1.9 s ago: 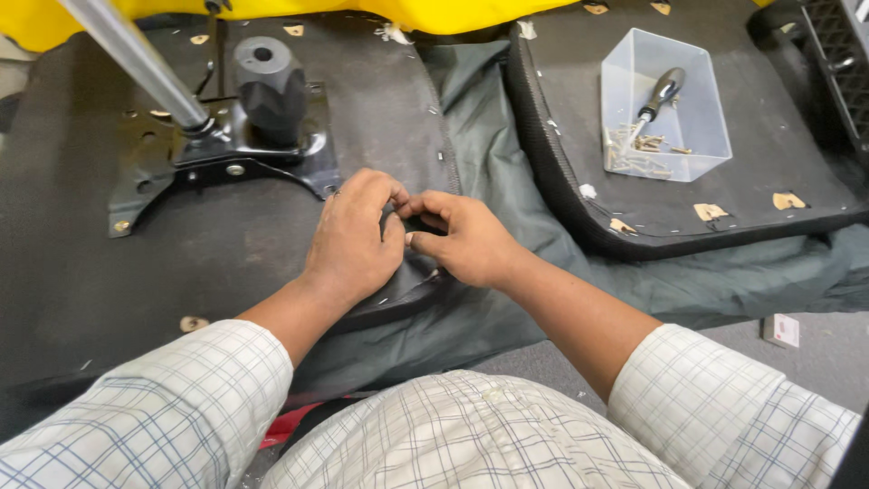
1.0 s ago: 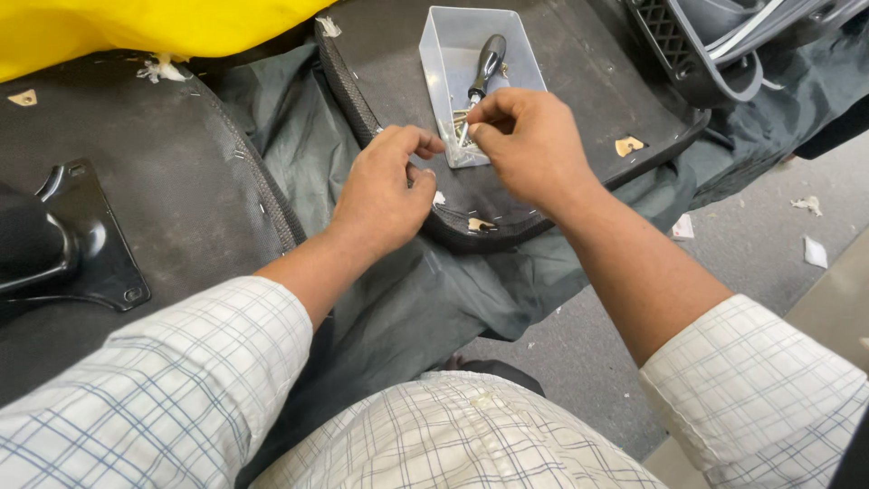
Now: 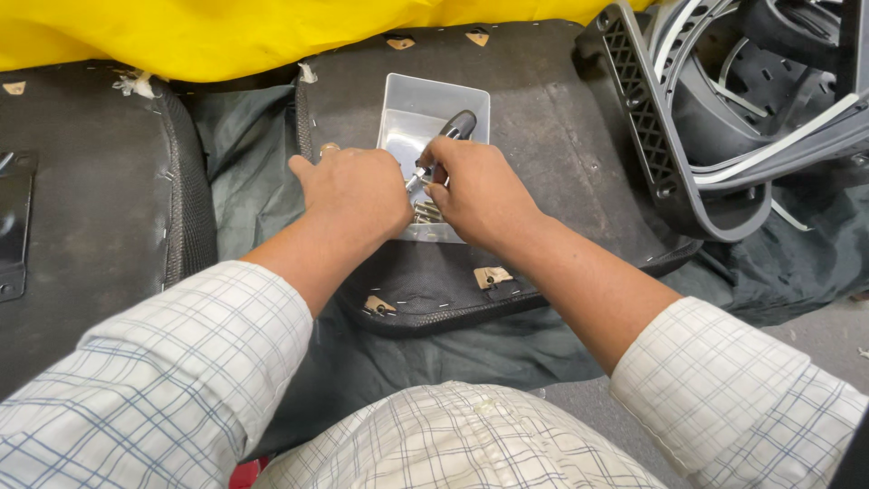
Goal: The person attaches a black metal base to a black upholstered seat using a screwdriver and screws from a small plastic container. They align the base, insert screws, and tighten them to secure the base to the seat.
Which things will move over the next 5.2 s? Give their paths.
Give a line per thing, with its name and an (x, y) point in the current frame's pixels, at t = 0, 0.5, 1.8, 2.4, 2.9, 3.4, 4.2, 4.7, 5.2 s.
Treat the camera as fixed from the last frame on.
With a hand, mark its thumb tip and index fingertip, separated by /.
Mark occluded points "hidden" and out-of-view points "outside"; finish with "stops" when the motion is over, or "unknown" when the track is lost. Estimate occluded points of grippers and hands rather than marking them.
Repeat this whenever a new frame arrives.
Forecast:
black-handled screwdriver: (434, 153) (435, 144) (519, 269) (420, 270) (369, 285) (322, 268) (305, 250) (236, 227) (270, 216)
metal screw: (422, 174) (456, 161) (481, 224) (371, 275) (325, 264) (254, 324) (215, 287) (196, 300) (209, 294)
left hand: (385, 206)/(378, 191) (400, 164)/(374, 156) (448, 268)/(470, 271) (366, 270)/(377, 268) (322, 278)/(343, 262) (260, 337)/(274, 315) (202, 283)/(230, 277) (180, 289)/(215, 292) (192, 288)/(223, 287)
right hand: (429, 188)/(427, 164) (451, 174)/(456, 166) (486, 219)/(496, 209) (365, 288)/(406, 221) (396, 259)/(368, 243) (317, 241)/(357, 203) (301, 214)/(379, 190) (244, 178)/(281, 149) (284, 172)/(317, 160)

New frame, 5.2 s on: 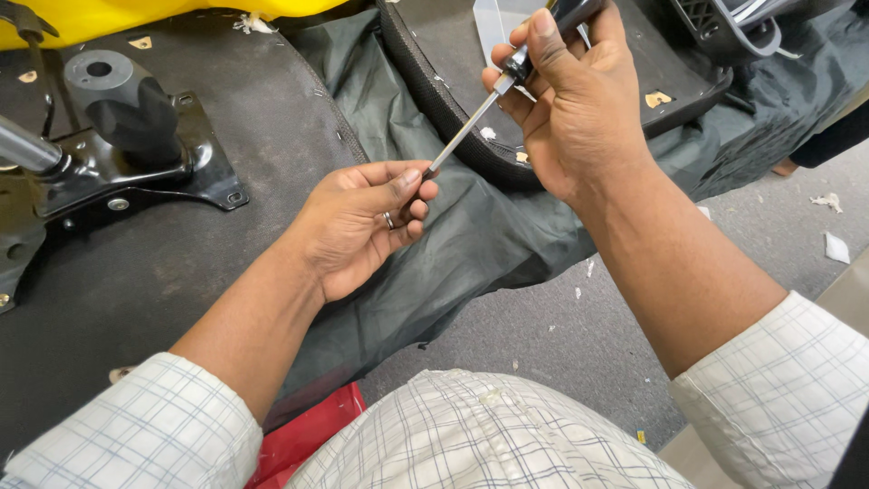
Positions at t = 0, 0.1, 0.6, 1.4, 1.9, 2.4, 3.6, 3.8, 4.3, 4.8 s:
black-handled screwdriver: (517, 68) (518, 69) (526, 63) (533, 91) (527, 89) (526, 75) (284, 108) (237, 106) (185, 114) (173, 131)
metal screw: (422, 178) (422, 178) (424, 169) (435, 176) (410, 156) (411, 159) (263, 229) (233, 224) (222, 197) (235, 199)
left hand: (412, 171)/(430, 172) (412, 171)/(430, 172) (416, 160)/(433, 163) (440, 184)/(440, 176) (407, 156)/(414, 154) (403, 153)/(416, 150) (284, 242)/(259, 230) (254, 234)/(216, 211) (232, 200)/(212, 175) (233, 200)/(224, 171)
right hand: (541, 16)/(550, 11) (542, 19)/(550, 14) (559, 15)/(565, 4) (539, 39)/(585, 44) (585, 28)/(578, 44) (586, 10)/outside (269, 53)/outside (226, 54)/outside (175, 82)/outside (170, 115)/(156, 0)

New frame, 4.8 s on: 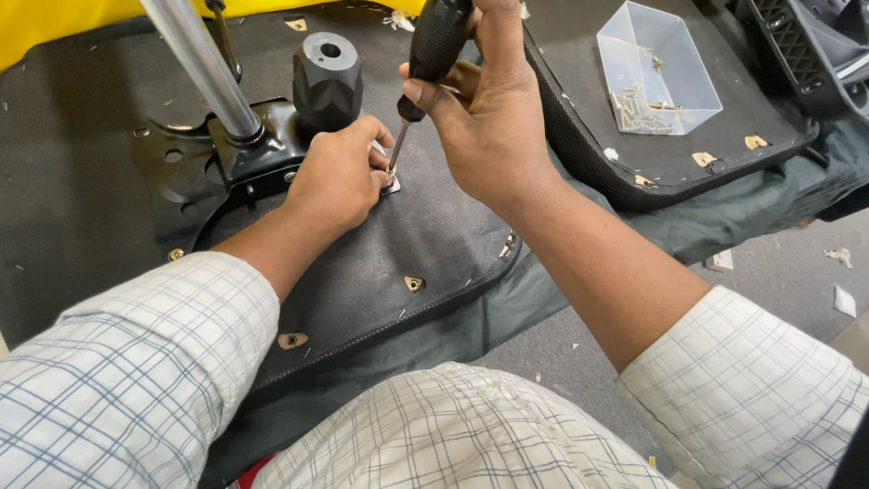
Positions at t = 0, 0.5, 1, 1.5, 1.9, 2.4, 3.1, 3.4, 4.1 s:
left hand: (388, 174)/(385, 146) (390, 173)/(389, 156) (390, 171)/(385, 162) (391, 181)/(381, 170) (394, 178)/(386, 169) stops
right hand: (406, 84)/outside (417, 79)/outside (413, 88)/outside (395, 68)/outside (389, 36)/outside (401, 23)/outside (417, 28)/outside (395, 37)/(404, 7) (374, 57)/(412, 22)

